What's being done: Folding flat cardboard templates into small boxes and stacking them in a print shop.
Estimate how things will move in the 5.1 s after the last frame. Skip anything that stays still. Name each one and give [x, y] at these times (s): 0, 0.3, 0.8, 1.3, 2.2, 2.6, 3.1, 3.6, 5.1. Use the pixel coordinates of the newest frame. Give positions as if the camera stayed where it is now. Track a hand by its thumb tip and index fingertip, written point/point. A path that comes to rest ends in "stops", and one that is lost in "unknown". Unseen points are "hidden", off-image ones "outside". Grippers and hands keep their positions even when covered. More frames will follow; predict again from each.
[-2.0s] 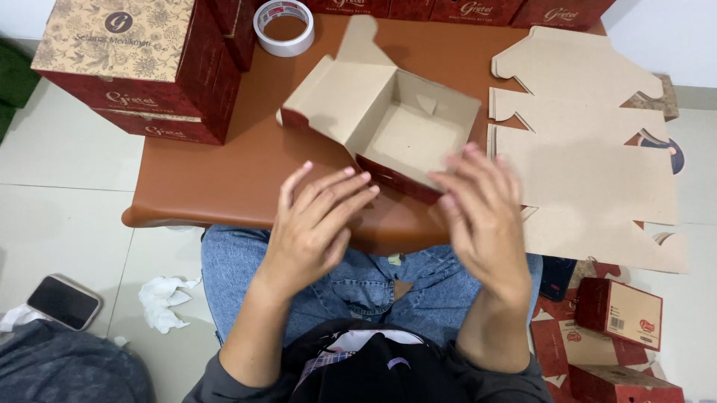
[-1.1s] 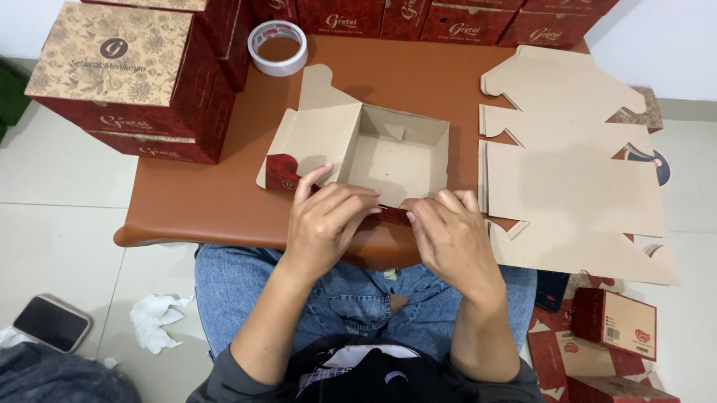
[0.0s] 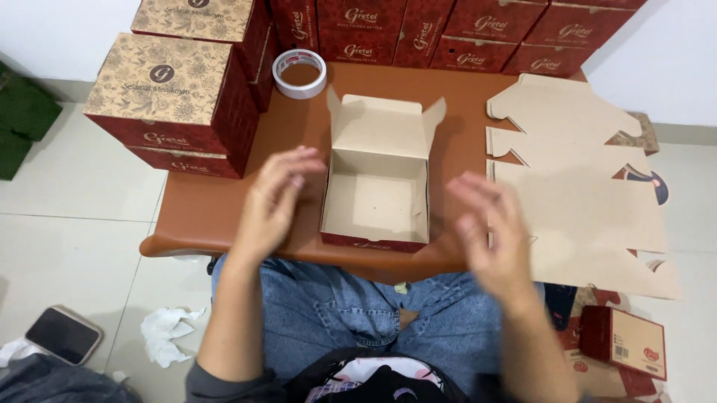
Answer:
red cardboard box with floral lid: [376, 190] [376, 190] [381, 182] [391, 211] [387, 202] [389, 199] [390, 190] [513, 133] outside
left hand: [297, 178]/[324, 173] [301, 81]/[324, 105] [340, 103]/[338, 75] [334, 217]/[350, 184] [350, 234]/[360, 218] [349, 236]/[357, 223] [349, 233]/[333, 200] [461, 180]/[463, 132] outside
right hand: [462, 215]/[448, 187] [466, 89]/[447, 111] [456, 111]/[456, 86] [443, 214]/[459, 179] [432, 234]/[424, 227] [430, 240]/[424, 221] [415, 241]/[425, 214] [532, 198]/[562, 164] outside

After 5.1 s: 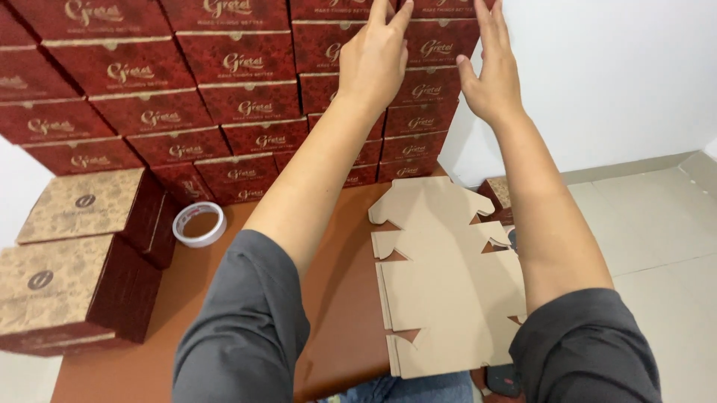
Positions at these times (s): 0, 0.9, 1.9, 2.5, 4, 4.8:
flat die-cut cardboard box template: [446, 278] [446, 278] [449, 279] [446, 282] [393, 289] [293, 326]
left hand: [394, 42]/[404, 2] [289, 364]/[291, 328] [403, 387]/[414, 364] [405, 376]/[412, 368] outside/[392, 396] outside
right hand: [465, 60]/[480, 1] [297, 368]/[298, 327] [434, 383]/[429, 354] [433, 372]/[434, 370] [384, 365]/[381, 358] outside/[420, 363]

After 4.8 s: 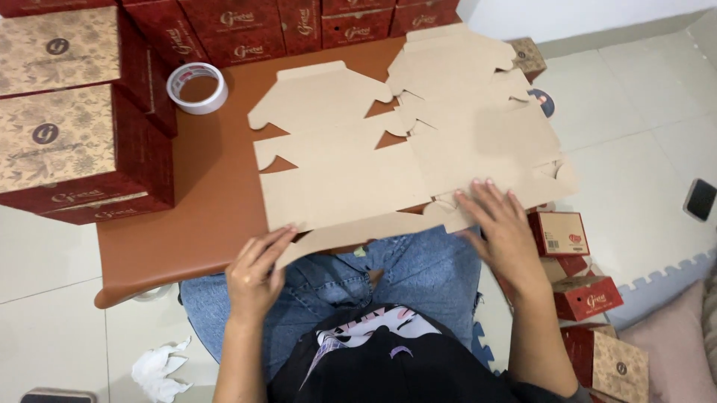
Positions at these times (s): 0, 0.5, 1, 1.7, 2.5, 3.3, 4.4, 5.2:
flat die-cut cardboard box template: [334, 162] [335, 157] [334, 163] [326, 147] [322, 136] [316, 143] [316, 164] [314, 164]
stack of flat cardboard templates: [482, 125] [504, 122] [494, 114] stops
left hand: [280, 247]/[294, 234] [284, 240]/[293, 228] [315, 258]/[300, 228] [287, 215]/[273, 214] [276, 211]/[285, 194] [323, 254]/[299, 191] [266, 203]/[240, 193] [257, 200]/[248, 179]
right hand: [459, 234]/[454, 193] [499, 203]/[483, 181] [393, 231]/[385, 215] [370, 177]/[370, 157] [287, 256]/[288, 202] [380, 214]/[384, 166] [383, 171]/[381, 142] [316, 215]/[311, 174]

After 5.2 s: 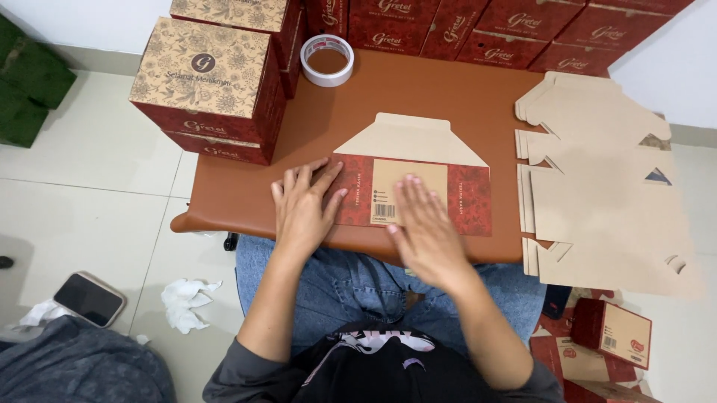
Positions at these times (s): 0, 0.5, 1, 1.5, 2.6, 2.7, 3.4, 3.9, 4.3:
flat die-cut cardboard box template: [411, 179] [410, 177] [437, 157] [412, 214] [406, 204] [405, 204] [413, 204] [409, 203] [405, 210]
left hand: [343, 193]/[340, 169] [363, 190]/[353, 129] [368, 147]/[369, 131] [351, 212]/[346, 196] [341, 180]/[341, 164] [338, 182]/[338, 164] [387, 178]/[388, 132] [390, 175]/[389, 162] [385, 182]/[379, 143]
right hand: [392, 227]/[400, 185] [452, 181]/[474, 149] [490, 161]/[516, 150] [469, 220]/[479, 211] [345, 249]/[366, 194] [372, 252]/[388, 200] [436, 195]/[438, 162] [429, 173]/[437, 157] [417, 178]/[406, 157]

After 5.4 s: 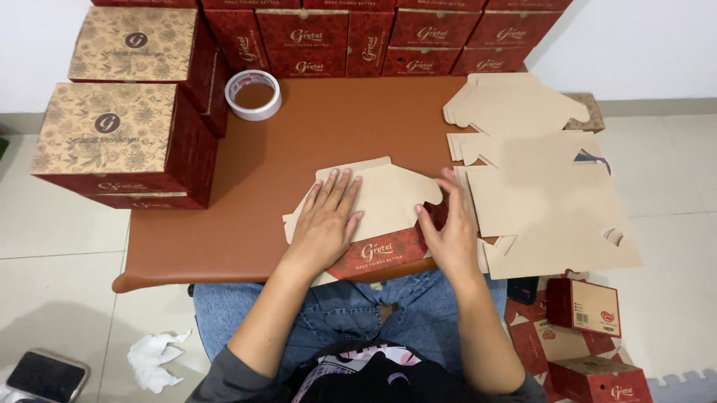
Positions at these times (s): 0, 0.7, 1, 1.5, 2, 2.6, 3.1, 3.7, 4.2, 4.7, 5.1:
flat die-cut cardboard box template: [370, 218] [369, 222] [367, 222] [367, 225] [369, 224] [370, 224] [367, 227] [351, 201] [351, 195] [349, 203] [361, 203]
left hand: [361, 214]/[359, 180] [369, 221]/[364, 183] [370, 220]/[364, 183] [331, 227]/[287, 206] [341, 243]/[336, 209] [355, 209]/[343, 168] [330, 180]/[329, 174] [256, 236]/[233, 223] [307, 218]/[305, 177] [293, 254]/[234, 219] [306, 241]/[238, 209]
right hand: [418, 207]/[436, 181] [374, 197]/[383, 168] [374, 211]/[389, 175] [388, 266]/[400, 222] [387, 266]/[399, 222] [385, 267]/[400, 222] [375, 275]/[367, 259] [443, 190]/[426, 188] [325, 271]/[322, 221] [319, 321]/[314, 278] [327, 276]/[331, 236]

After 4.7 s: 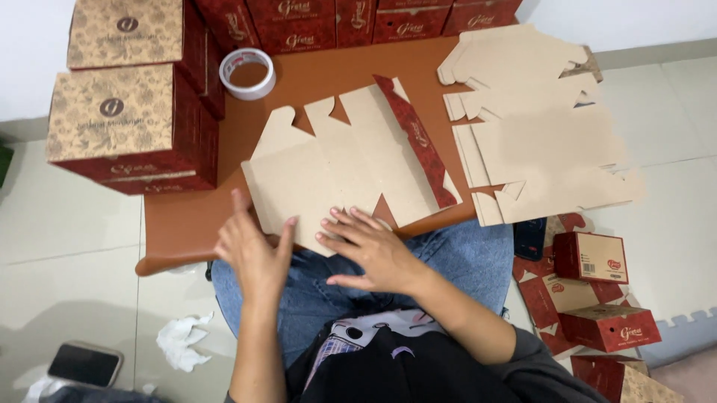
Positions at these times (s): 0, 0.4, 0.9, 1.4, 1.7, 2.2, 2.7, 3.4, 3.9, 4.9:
flat die-cut cardboard box template: [345, 166] [356, 162] [358, 173] [374, 170] [373, 169] [380, 169] [355, 167] [338, 177] [336, 174] [332, 176]
left hand: [296, 221]/[235, 190] [306, 205]/[236, 176] [275, 193]/[260, 161] [392, 219]/[355, 174] [380, 210]/[357, 174] [363, 148]/[339, 117] [370, 226]/[345, 174] [266, 226]/[246, 208] [416, 246]/[418, 206] [370, 238]/[393, 211]
right hand: [327, 280]/[318, 240] [330, 237]/[330, 198] [353, 238]/[352, 202] [411, 193]/[407, 146] [408, 182]/[394, 159] [406, 192]/[392, 170] [386, 197]/[365, 162] [420, 256]/[424, 190] [446, 189]/[453, 151] [432, 211]/[433, 187]

